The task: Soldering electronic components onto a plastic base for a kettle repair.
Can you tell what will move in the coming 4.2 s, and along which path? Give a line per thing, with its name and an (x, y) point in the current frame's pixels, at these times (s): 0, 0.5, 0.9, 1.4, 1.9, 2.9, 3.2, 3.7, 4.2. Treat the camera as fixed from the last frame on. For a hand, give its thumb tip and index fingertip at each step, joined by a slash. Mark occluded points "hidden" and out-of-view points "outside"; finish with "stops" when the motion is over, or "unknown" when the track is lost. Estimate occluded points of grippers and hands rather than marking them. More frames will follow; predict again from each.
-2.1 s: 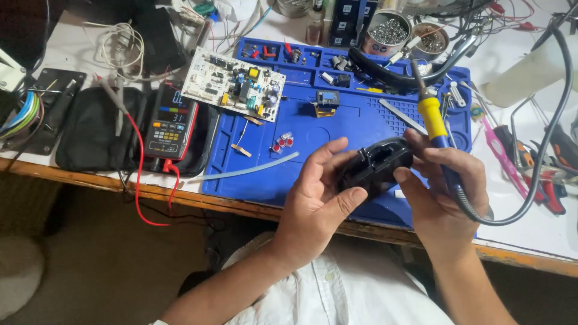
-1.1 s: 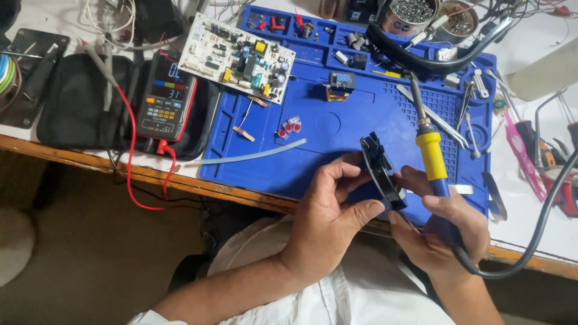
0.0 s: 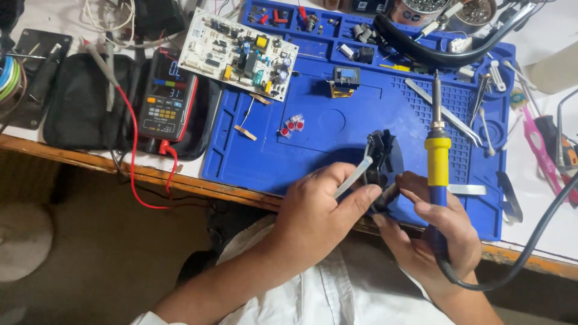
black plastic kettle base: (380, 170) (384, 129) (365, 88) (370, 91) stops
yellow and blue soldering iron: (438, 162) (465, 139) (475, 126) (465, 133) (536, 176) (416, 185) stops
translucent hot glue stick: (350, 180) (328, 146) (322, 112) (313, 104) (335, 134) stops
left hand: (374, 190)/(360, 180) (338, 143)/(327, 156) (333, 117)/(338, 122) (312, 121)/(324, 116) (333, 154)/(319, 161) (336, 149)/(330, 147) (335, 148)/(330, 146) (334, 143)/(331, 147) (328, 146)/(332, 145)
right hand: (382, 219)/(418, 205) (399, 196)/(444, 184) (412, 192)/(468, 169) (489, 194)/(492, 172) outside/(563, 177) (464, 209)/(456, 202) (461, 209)/(455, 201) (459, 210)/(446, 201) (460, 213)/(445, 201)

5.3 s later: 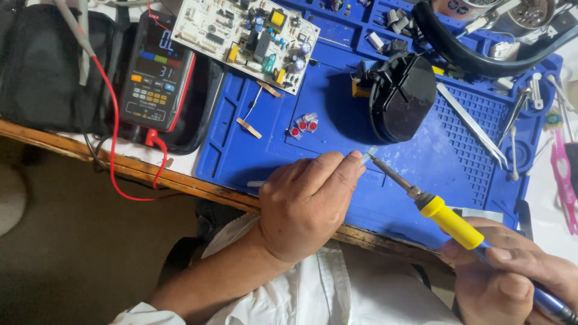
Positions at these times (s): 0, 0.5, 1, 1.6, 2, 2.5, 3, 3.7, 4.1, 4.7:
black plastic kettle base: (402, 97) (402, 97) (402, 97) (402, 97) (402, 97) (402, 97) (402, 97) (405, 96) (403, 100) (387, 110)
yellow and blue soldering iron: (452, 223) (485, 174) (478, 160) (476, 166) (479, 167) (475, 163) (472, 163) (471, 159) (481, 162) (484, 184)
translucent hot glue stick: (366, 157) (381, 112) (379, 101) (378, 102) (378, 100) (376, 103) (370, 104) (342, 98) stops
left hand: (358, 163)/(357, 158) (371, 118)/(369, 116) (365, 103)/(370, 106) (367, 112)/(371, 103) (366, 107)/(367, 111) (368, 109)/(362, 108) (366, 111)/(357, 112) (397, 130)/(351, 133) (388, 123)/(358, 131) (390, 147)/(360, 145)
right hand: (516, 283)/(496, 254) (564, 226)/(536, 198) (563, 206)/(531, 185) (548, 208)/(520, 185) (549, 210)/(524, 186) (551, 205)/(519, 183) (550, 213)/(514, 184) (537, 200)/(514, 181) (556, 212)/(535, 185) (563, 232)/(534, 206)

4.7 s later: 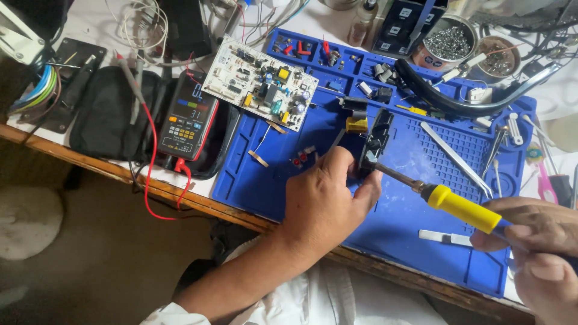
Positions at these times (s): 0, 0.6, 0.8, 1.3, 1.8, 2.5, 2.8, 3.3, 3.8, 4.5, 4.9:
black plastic kettle base: (375, 144) (371, 157) (368, 163) (365, 163) (370, 156) stops
yellow and blue soldering iron: (464, 209) (479, 214) (481, 219) (478, 221) (471, 224) (465, 215) (469, 217) (467, 217) (466, 217) (460, 218) (454, 220)
left hand: (375, 175)/(349, 172) (360, 178)/(356, 146) (354, 178)/(356, 150) (350, 175)/(362, 146) (354, 168)/(363, 139) stops
right hand: (537, 254)/(510, 230) (501, 255)/(523, 236) (488, 246)/(518, 238) (498, 252)/(526, 244) (515, 228)/(492, 226) (529, 245)/(517, 235) (527, 248)/(515, 235) (514, 240)/(506, 234) (531, 247)/(518, 236) (524, 251)/(512, 241) (518, 257)/(502, 242)

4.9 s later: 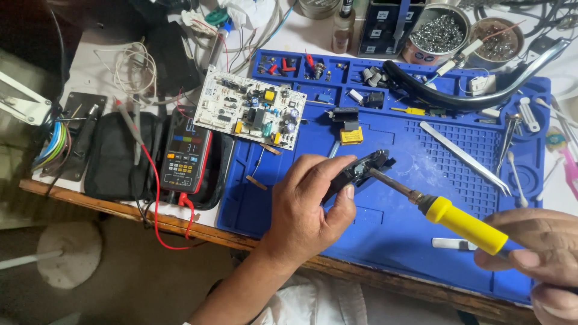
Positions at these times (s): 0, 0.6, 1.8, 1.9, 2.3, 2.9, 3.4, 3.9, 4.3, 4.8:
yellow and blue soldering iron: (466, 225) (449, 238) (449, 234) (451, 234) (453, 230) (458, 235) (456, 235) (459, 238) (457, 240) (462, 242)
right hand: (544, 261)/(520, 248) (497, 319)/(486, 267) (498, 296)/(482, 259) (505, 298)/(489, 259) (518, 277)/(491, 256) (510, 290)/(491, 262) (509, 290)/(489, 261) (496, 259)/(476, 233) (509, 301)/(494, 271) (514, 307)/(499, 275)

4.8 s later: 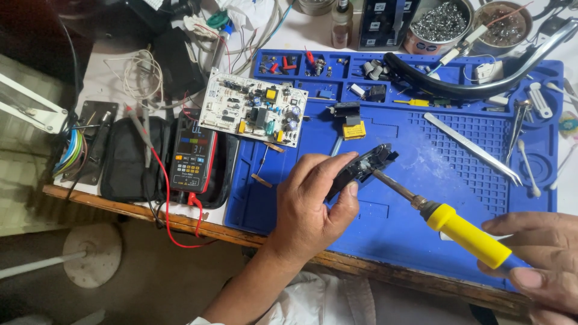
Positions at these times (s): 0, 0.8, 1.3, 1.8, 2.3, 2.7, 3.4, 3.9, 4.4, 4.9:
yellow and blue soldering iron: (469, 236) (469, 233) (478, 234) (472, 232) (468, 231) (466, 229) (463, 229) (461, 229) (460, 229) (463, 223)
right hand: (526, 302)/(508, 269) (533, 313)/(507, 269) (518, 263)/(496, 222) (536, 306)/(510, 272) (535, 298)/(507, 266) (524, 294)/(504, 263) (524, 301)/(502, 261) (529, 313)/(499, 260) (522, 307)/(495, 261) (527, 291)/(491, 250)

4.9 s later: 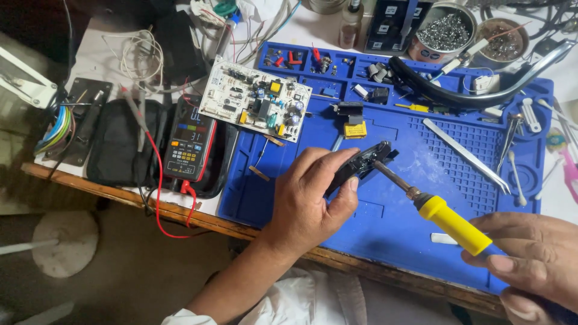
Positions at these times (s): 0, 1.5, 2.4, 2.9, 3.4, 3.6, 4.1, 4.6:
right hand: (511, 292)/(481, 252) (506, 293)/(478, 245) (502, 288)/(475, 249) (509, 294)/(480, 252) (503, 292)/(480, 248) (503, 296)/(490, 259) (500, 295)/(478, 254) (508, 302)/(484, 257)

